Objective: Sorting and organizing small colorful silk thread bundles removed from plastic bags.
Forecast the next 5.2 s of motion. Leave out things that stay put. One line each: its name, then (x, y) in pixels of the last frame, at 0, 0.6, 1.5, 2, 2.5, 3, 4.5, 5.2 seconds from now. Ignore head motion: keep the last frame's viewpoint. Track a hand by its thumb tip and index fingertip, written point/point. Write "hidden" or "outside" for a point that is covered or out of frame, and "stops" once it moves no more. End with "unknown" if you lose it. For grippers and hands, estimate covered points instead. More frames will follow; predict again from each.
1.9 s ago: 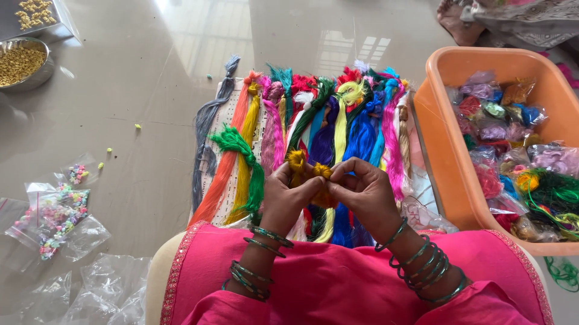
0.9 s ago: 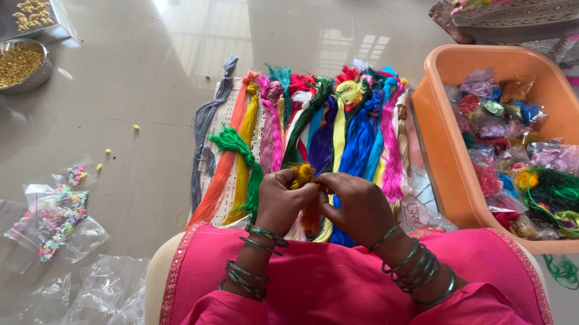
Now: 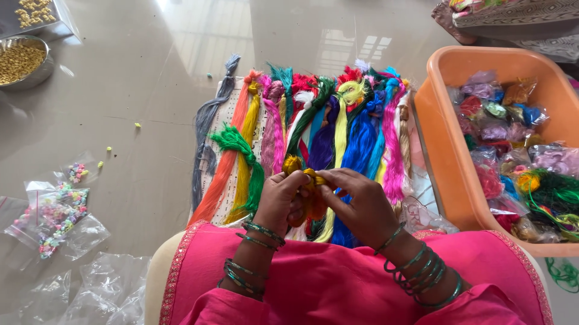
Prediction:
mustard gold silk thread bundle: (309, 183) (309, 183) (302, 178) (298, 175) (314, 182) (323, 193) (344, 180) (323, 179)
left hand: (304, 173)/(305, 184) (290, 167)/(291, 179) (291, 161)/(291, 171) (276, 162)/(278, 170) (314, 174)/(320, 182) (316, 177)/(319, 189) (322, 191)/(316, 186) (319, 198)/(308, 182)
right hand: (323, 191)/(319, 171) (336, 189)/(326, 189) (330, 198)/(320, 197) (327, 201)/(319, 198) (332, 186)/(320, 165) (336, 186)/(326, 180) (390, 149)/(370, 149) (321, 195)/(316, 217)

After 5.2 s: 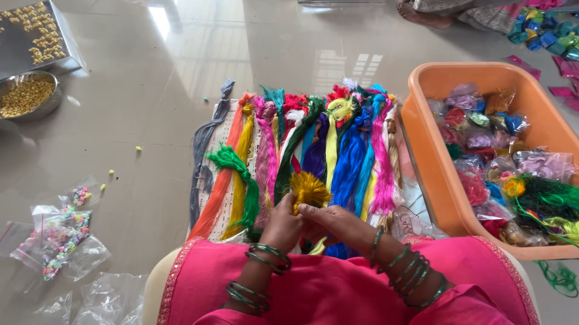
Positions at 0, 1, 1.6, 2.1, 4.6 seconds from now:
mustard gold silk thread bundle: (309, 192) (324, 192) (313, 198) (330, 221) (388, 111)
left hand: (306, 211)/(296, 196) (314, 212)/(309, 193) (310, 203)/(304, 202) (334, 218)/(323, 203) (280, 213)/(285, 198)
right hand: (307, 207)/(303, 229) (337, 180)/(323, 188) (370, 201)/(362, 184) (339, 220)/(325, 196) outside

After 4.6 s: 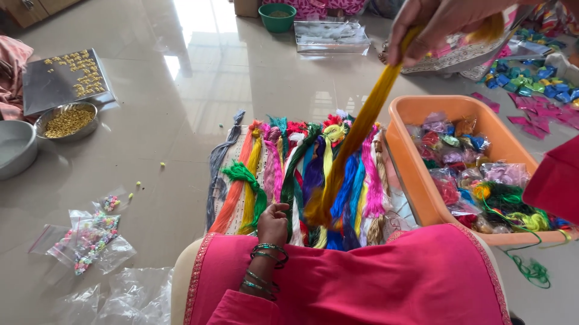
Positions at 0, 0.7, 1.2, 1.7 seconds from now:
mustard gold silk thread bundle: (362, 125) (356, 155) (325, 121) (352, 128)
left hand: (281, 220)/(285, 207) (316, 196)/(283, 165) (280, 196)/(271, 192) (310, 202)/(290, 167)
right hand: (435, 37)/(420, 38) (362, 112)/(359, 106) (358, 57)/(354, 51) (358, 55)/(359, 47)

